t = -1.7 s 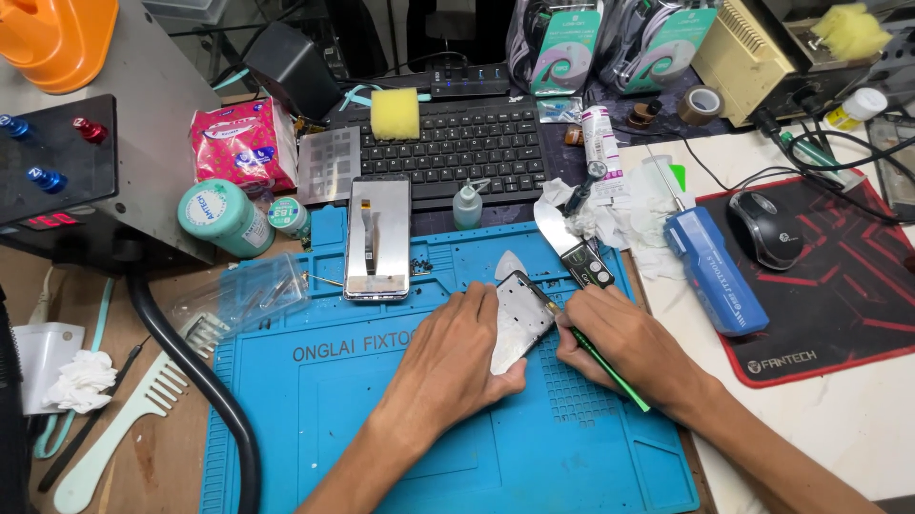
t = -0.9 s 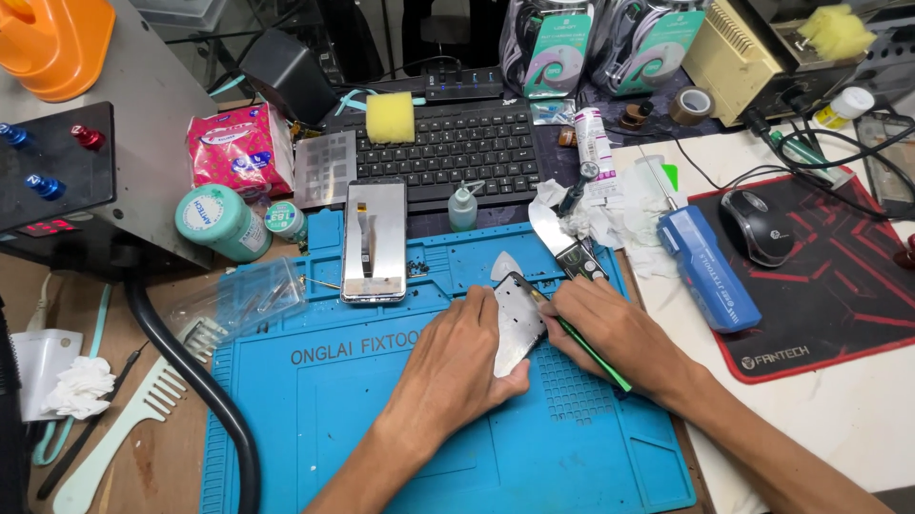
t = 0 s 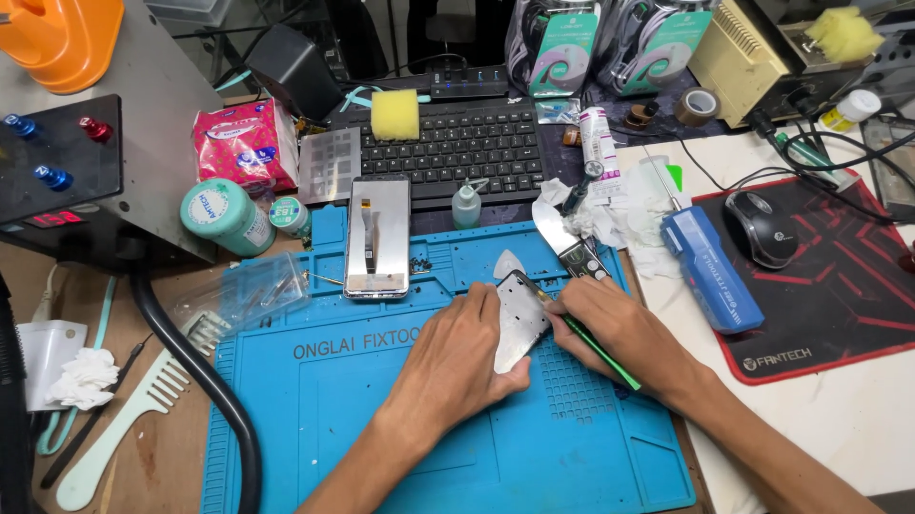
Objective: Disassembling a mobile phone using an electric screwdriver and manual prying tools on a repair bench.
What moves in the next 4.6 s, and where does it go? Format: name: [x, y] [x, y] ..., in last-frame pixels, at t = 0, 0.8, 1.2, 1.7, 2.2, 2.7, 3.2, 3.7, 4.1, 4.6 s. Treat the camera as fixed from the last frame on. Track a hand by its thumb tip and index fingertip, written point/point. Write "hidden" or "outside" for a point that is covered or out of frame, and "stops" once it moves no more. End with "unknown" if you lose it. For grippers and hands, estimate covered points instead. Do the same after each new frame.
green-handled craft knife: [583, 336] [620, 358] [614, 357] [607, 356] [597, 345] [598, 332] [635, 299] [619, 342] [610, 350] [614, 350]
left hand: [521, 360]/[495, 314] [532, 364]/[486, 294] [532, 365]/[488, 298] [534, 361]/[487, 293] [521, 361]/[494, 314] [520, 361]/[494, 307] [520, 362]/[494, 306] [519, 361]/[494, 298] stops
right hand: [552, 321]/[559, 320] [586, 333]/[591, 337] [578, 334]/[588, 340] [568, 334]/[579, 338] [563, 324]/[573, 327] [558, 313]/[561, 305] [605, 269]/[592, 294] [574, 328]/[579, 321] [567, 331]/[576, 329] [572, 329]/[587, 334]

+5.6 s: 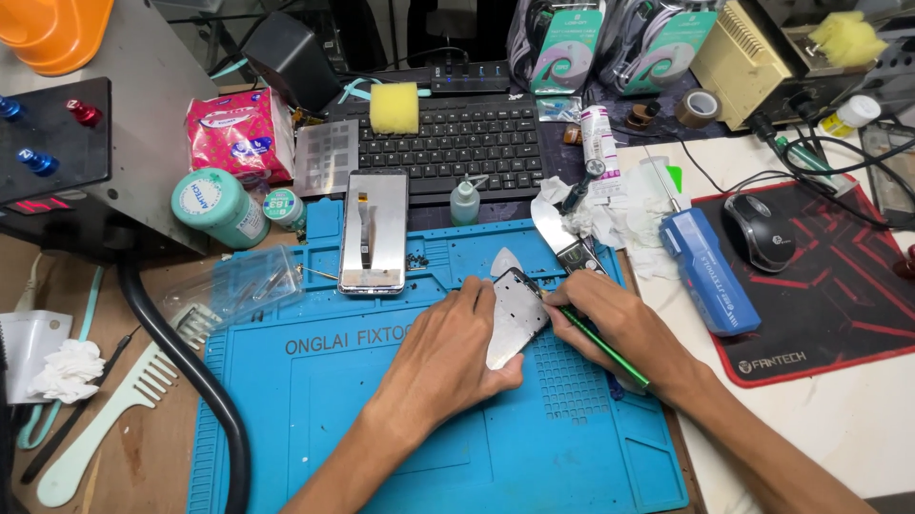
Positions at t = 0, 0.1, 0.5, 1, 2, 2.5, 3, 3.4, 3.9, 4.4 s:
phone frame with silver plate and black rim: [503, 326] [503, 326] [502, 325] [502, 325] [503, 312] [498, 308] [490, 300] [478, 285] stops
green-handled craft knife: [586, 333] [593, 343] [581, 327] [590, 333] [570, 315] stops
blue electric screwdriver with long metal shaft: [706, 266] [706, 266] [706, 266] [706, 266] [706, 266] [699, 258] [632, 280] [549, 301] [551, 314] [550, 316]
left hand: [513, 358]/[490, 299] [512, 359]/[491, 301] [512, 359]/[489, 299] [525, 362]/[485, 289] [509, 350]/[490, 274] [513, 307]/[510, 276] [496, 296]/[493, 271] [487, 287]/[492, 269] stops
right hand: [548, 316]/[557, 315] [554, 319]/[566, 324] [544, 310]/[558, 313] [550, 308]/[554, 311] [583, 305]/[555, 291] [664, 254]/[714, 229] [609, 284]/[614, 258] [530, 327]/[545, 287] [529, 336]/[547, 312] [527, 339]/[548, 315]

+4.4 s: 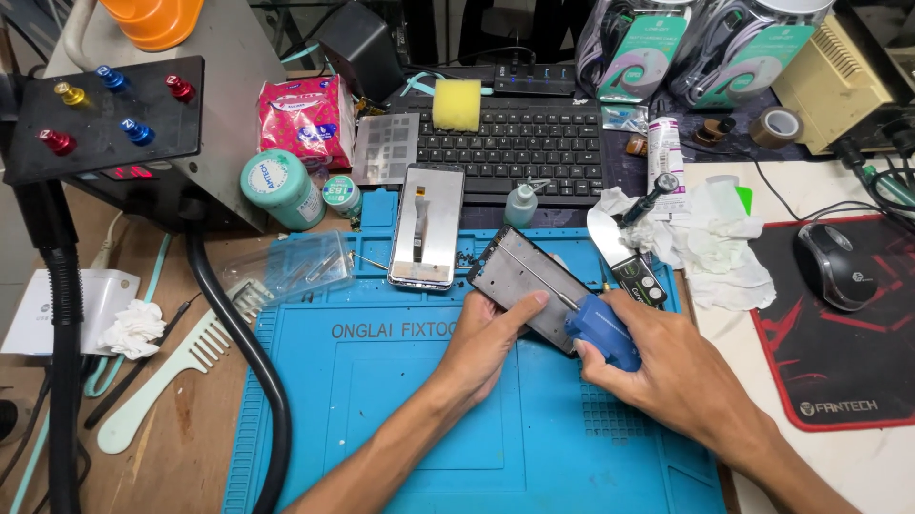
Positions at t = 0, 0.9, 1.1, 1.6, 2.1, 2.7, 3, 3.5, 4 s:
blue electric screwdriver with long metal shaft: [603, 330] [602, 332] [601, 333] [593, 346] [596, 345] [596, 344] [595, 344] [604, 345] [606, 346]
right hand: [578, 350]/[600, 328] [577, 353]/[600, 336] [576, 355]/[595, 329] [569, 370]/[582, 331] [573, 369]/[585, 332] [575, 368]/[588, 335] [570, 372]/[581, 330] [584, 374]/[604, 346] [584, 373]/[599, 341]

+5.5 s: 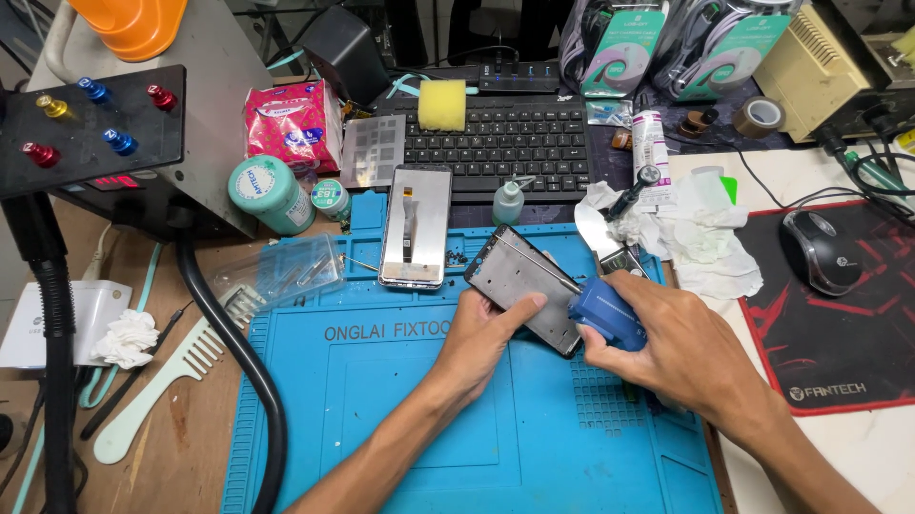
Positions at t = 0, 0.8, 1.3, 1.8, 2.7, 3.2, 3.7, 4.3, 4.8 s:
phone frame with silver plate and black rim: [529, 290] [529, 291] [529, 291] [529, 291] [531, 295] [546, 323] [525, 290] [500, 249] [432, 221]
blue electric screwdriver with long metal shaft: [608, 313] [612, 310] [612, 310] [613, 310] [633, 296] [639, 307] [639, 305] [607, 332] [630, 309]
left hand: [542, 297]/[546, 276] [541, 296]/[543, 275] [542, 297]/[543, 273] [542, 297]/[544, 275] [540, 296]/[542, 280] [562, 323]/[574, 289] [521, 284]/[512, 230] [522, 270]/[513, 245] [453, 235]/[459, 228]
right hand: [582, 336]/[605, 301] [588, 332]/[613, 306] [587, 330]/[609, 304] [589, 332]/[614, 307] [610, 310]/[622, 290] [614, 294]/[612, 285] [616, 298]/[609, 273] [585, 332]/[574, 295] [608, 337]/[607, 282]

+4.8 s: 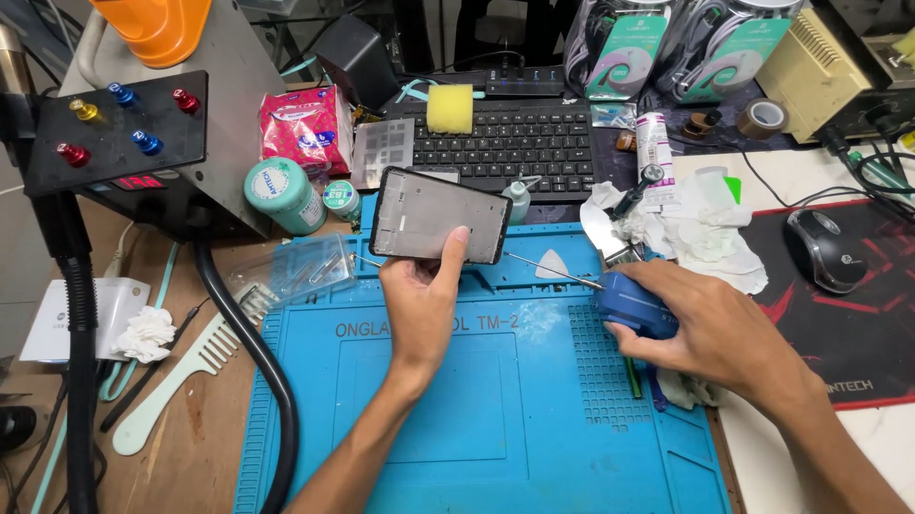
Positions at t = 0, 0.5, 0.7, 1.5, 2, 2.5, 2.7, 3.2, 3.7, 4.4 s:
phone frame with silver plate and black rim: [440, 218] [478, 238] [488, 244] [506, 254] [500, 247] [484, 232] [497, 238] [483, 235] [453, 212] [448, 214]
blue electric screwdriver with long metal shaft: [635, 306] [640, 333] [629, 335] [620, 339] [617, 340] [624, 333] [619, 334] [617, 337] [630, 325] [616, 327]
left hand: [461, 232]/[467, 226] [485, 241]/[497, 225] [486, 246]/[499, 216] [505, 255]/[515, 217] [498, 250]/[508, 218] [485, 240]/[489, 199] [494, 245]/[502, 206] [485, 240]/[489, 203] [450, 222]/[447, 184] [440, 224]/[443, 189]
right hand: [613, 333]/[612, 280] [631, 363]/[609, 310] [618, 372]/[601, 306] [607, 372]/[595, 312] [605, 374]/[592, 311] [613, 362]/[604, 306] [606, 367]/[597, 306] [601, 370]/[592, 305] [609, 353]/[612, 300] [596, 360]/[599, 304]

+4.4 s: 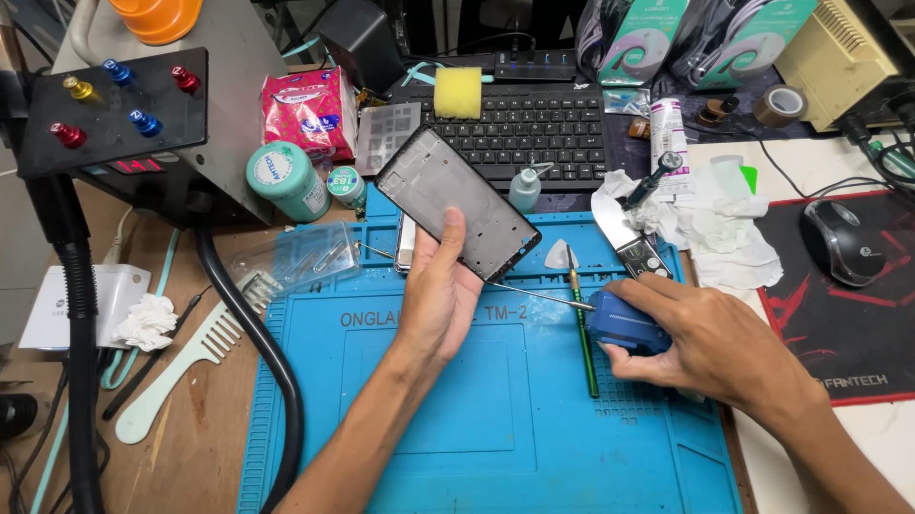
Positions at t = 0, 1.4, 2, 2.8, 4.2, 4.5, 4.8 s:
phone frame with silver plate and black rim: [457, 204] [432, 197] [425, 197] [471, 215] [512, 287] stops
blue electric screwdriver with long metal shaft: [628, 321] [613, 318] [594, 328] [640, 289] [639, 301] stops
left hand: [450, 214]/[452, 178] [450, 220]/[418, 183] [446, 220]/[414, 187] [483, 235]/[471, 196] [511, 252]/[509, 255] [504, 254]/[502, 260] [499, 255]/[498, 261]
right hand: [607, 355]/[610, 298] [587, 346]/[601, 295] [568, 354]/[581, 304] [612, 310]/[630, 260] [616, 328]/[627, 276] [611, 331]/[619, 273] [609, 332]/[618, 274]

